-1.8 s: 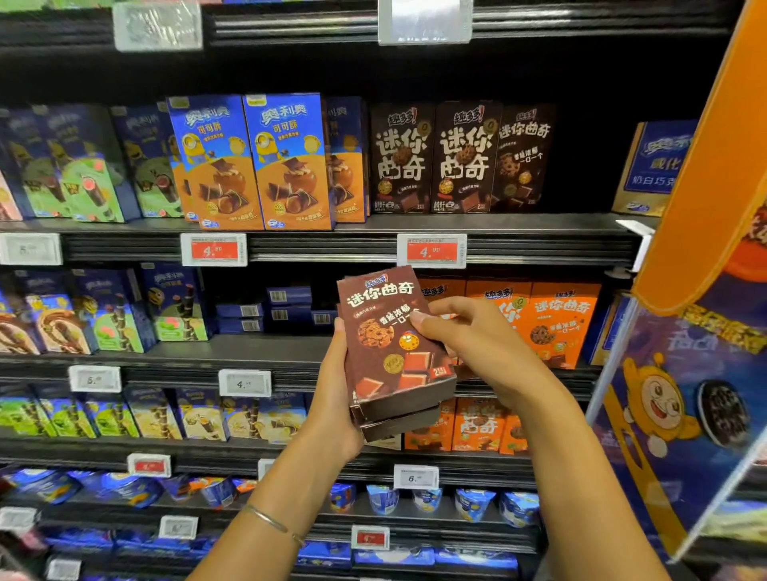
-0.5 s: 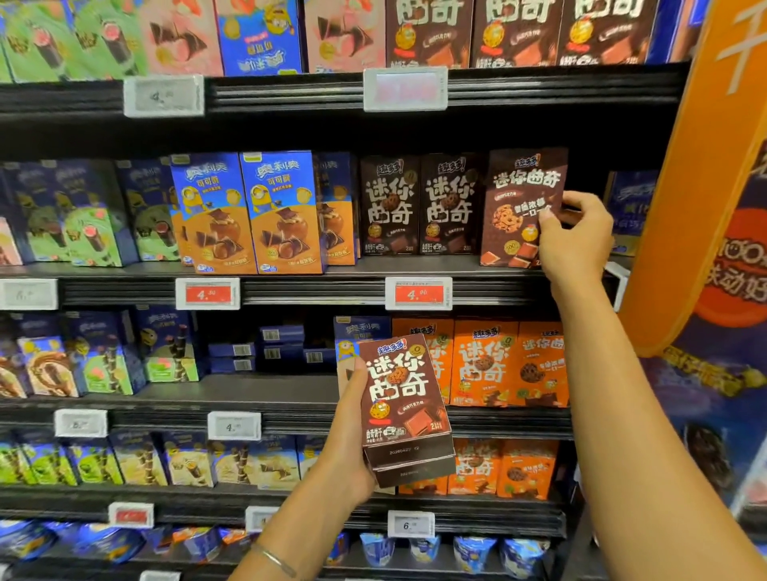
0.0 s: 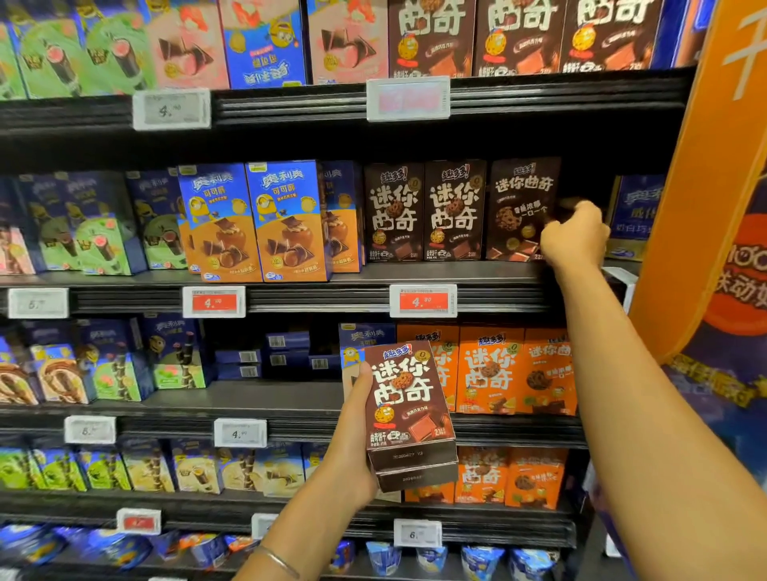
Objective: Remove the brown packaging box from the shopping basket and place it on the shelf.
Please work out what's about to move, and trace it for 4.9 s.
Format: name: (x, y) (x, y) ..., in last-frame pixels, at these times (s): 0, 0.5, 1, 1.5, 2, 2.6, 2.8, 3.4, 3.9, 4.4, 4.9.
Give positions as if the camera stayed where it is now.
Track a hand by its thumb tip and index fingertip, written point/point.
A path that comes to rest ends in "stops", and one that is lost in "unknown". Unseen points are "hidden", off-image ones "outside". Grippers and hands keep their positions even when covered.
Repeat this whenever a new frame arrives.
brown mini cookie box: (407, 395) (412, 398) (404, 419) (388, 417) (413, 226) (392, 219) (384, 217) (392, 198) stops
brown mini cookie box: (417, 478) (422, 479) (411, 489) (341, 413) (369, 417) (355, 416) (352, 416) (374, 381) (474, 218) (479, 215) (463, 213)
left hand: (376, 369)/(410, 394) (382, 370)/(412, 392) (374, 377)/(403, 387) (342, 387)/(376, 391) (338, 398)/(348, 398) (322, 390)/(333, 391) (321, 391)/(332, 393) (340, 352)/(346, 342) (426, 200)/(409, 195) (430, 214)/(404, 169) (415, 215)/(405, 163)
right hand: (558, 225)/(572, 211) (539, 231)/(558, 217) (414, 348)/(428, 340) (398, 383)/(402, 374) (436, 217)/(465, 201) (417, 211)/(447, 200) (409, 213)/(434, 204) (426, 255)/(427, 255) (483, 220)/(504, 195) (490, 216)/(519, 201) (471, 216)/(497, 207)

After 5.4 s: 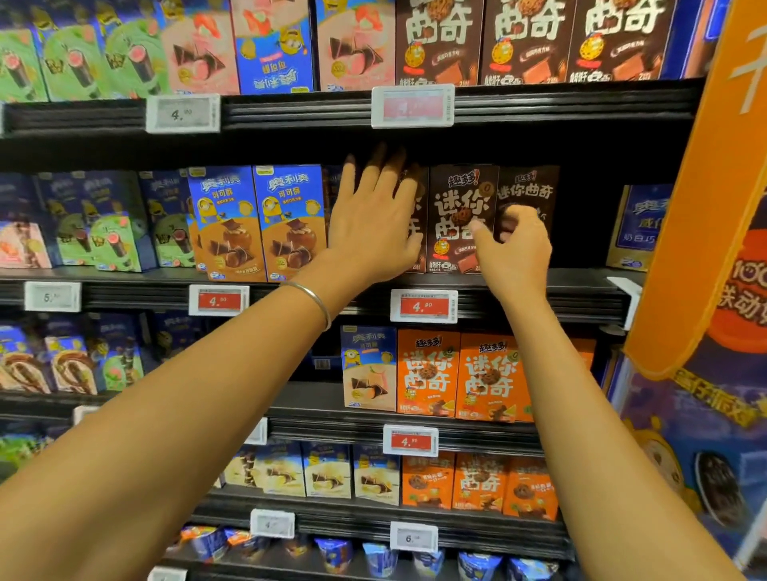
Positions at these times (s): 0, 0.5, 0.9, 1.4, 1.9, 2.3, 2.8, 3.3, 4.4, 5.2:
left hand: (422, 229)/(413, 165) (304, 494)/(296, 459) outside outside outside outside outside outside outside outside
right hand: (478, 220)/(507, 208) (421, 442)/(411, 433) outside outside outside outside outside outside outside outside

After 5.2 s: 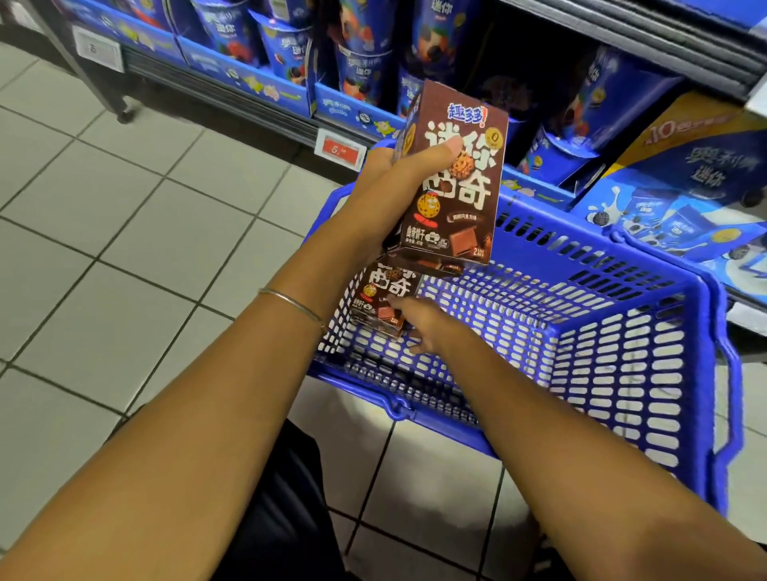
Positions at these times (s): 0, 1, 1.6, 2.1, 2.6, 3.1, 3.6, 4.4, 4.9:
brown mini cookie box: (425, 264) (421, 263) (429, 263) (425, 251) (427, 251) (433, 254) (466, 263) hidden hidden
brown mini cookie box: (453, 176) (454, 171) (450, 235) (449, 225) (453, 225) (463, 225) (528, 210) hidden hidden
brown mini cookie box: (386, 295) (523, 250) (487, 152) (466, 125) (468, 123) (476, 127) (513, 112) hidden hidden
brown mini cookie box: hidden (394, 296) (394, 296) (394, 296) (390, 296) (406, 301) outside hidden hidden
left hand: (455, 155)/(434, 166) (437, 132)/(455, 159) (432, 111)/(471, 155) (405, 109)/(459, 146) (405, 112)/(460, 147) (414, 122)/(475, 153) (443, 96)/(498, 123) unknown
right hand: (387, 296)/(399, 307) (538, 272)/(554, 274) (496, 187)/(497, 191) (429, 280)/(430, 290) (381, 299)/(402, 310) (400, 297)/(403, 299) (721, 213)/(674, 203) unknown

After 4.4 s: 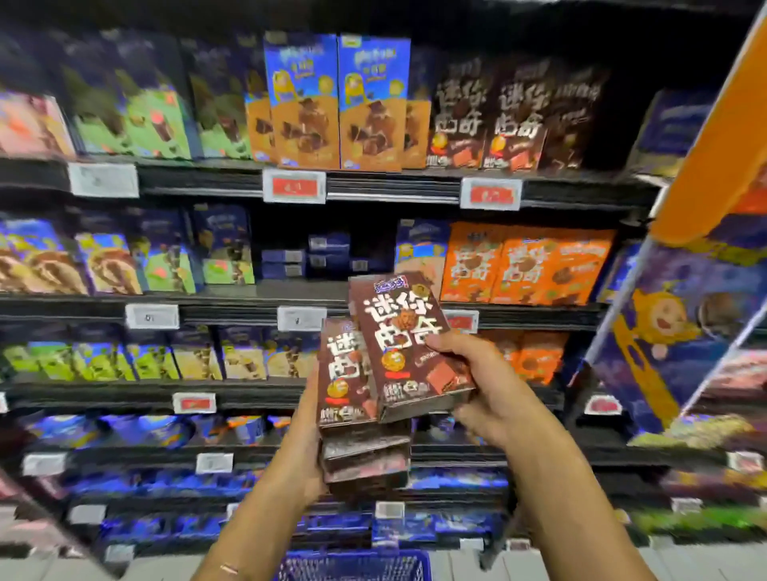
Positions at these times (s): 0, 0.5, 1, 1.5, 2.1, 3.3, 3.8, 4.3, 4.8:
brown mini cookie box: (368, 474) (469, 372) (502, 349) (507, 337) (499, 335) (456, 314) (457, 313) (473, 306) (432, 246)
brown mini cookie box: (366, 447) (476, 338) (514, 318) (523, 307) (510, 304) (457, 236) (459, 235) (473, 234) (494, 222)
brown mini cookie box: (346, 374) (462, 257) (497, 242) (514, 231) (498, 225) (491, 112) (473, 113) (497, 96) (497, 96)
brown mini cookie box: (410, 340) (594, 157) (612, 109) (598, 116) (601, 109) stops
left hand: (321, 365)/(369, 387) (427, 254)/(478, 286) (468, 243)/(501, 271) (496, 228)/(507, 258) (469, 228)/(497, 256) (403, 202)/(446, 215) (404, 202)/(447, 215) (427, 195)/(457, 208) (429, 166)/(435, 198)
right hand: (418, 353)/(412, 346) (585, 185)/(572, 173) (613, 130)/(635, 109) (602, 136)/(620, 128) (593, 127)/(596, 130) (515, 93)/(526, 88) (491, 96)/(511, 90) (489, 165)/(480, 181) (495, 214)/(486, 208)

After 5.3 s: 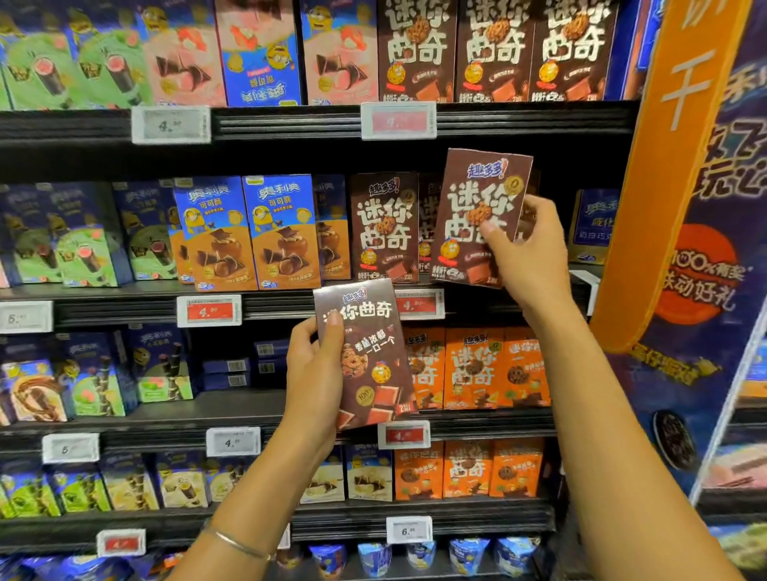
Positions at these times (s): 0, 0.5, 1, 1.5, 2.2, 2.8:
brown mini cookie box: (366, 353) (363, 347) (414, 281) (542, 228) (518, 225) (515, 224)
brown mini cookie box: (481, 218) (452, 227) (457, 219) stops
left hand: (333, 312)/(339, 320) (329, 305)/(334, 314) (382, 242)/(379, 244) (444, 233)/(419, 176) (439, 234)/(401, 168) (434, 241)/(401, 159)
right hand: (489, 218)/(517, 197) (461, 229)/(483, 222) (430, 278)/(444, 249) (550, 235)/(580, 204) (518, 234)/(533, 215) (505, 240)/(529, 221)

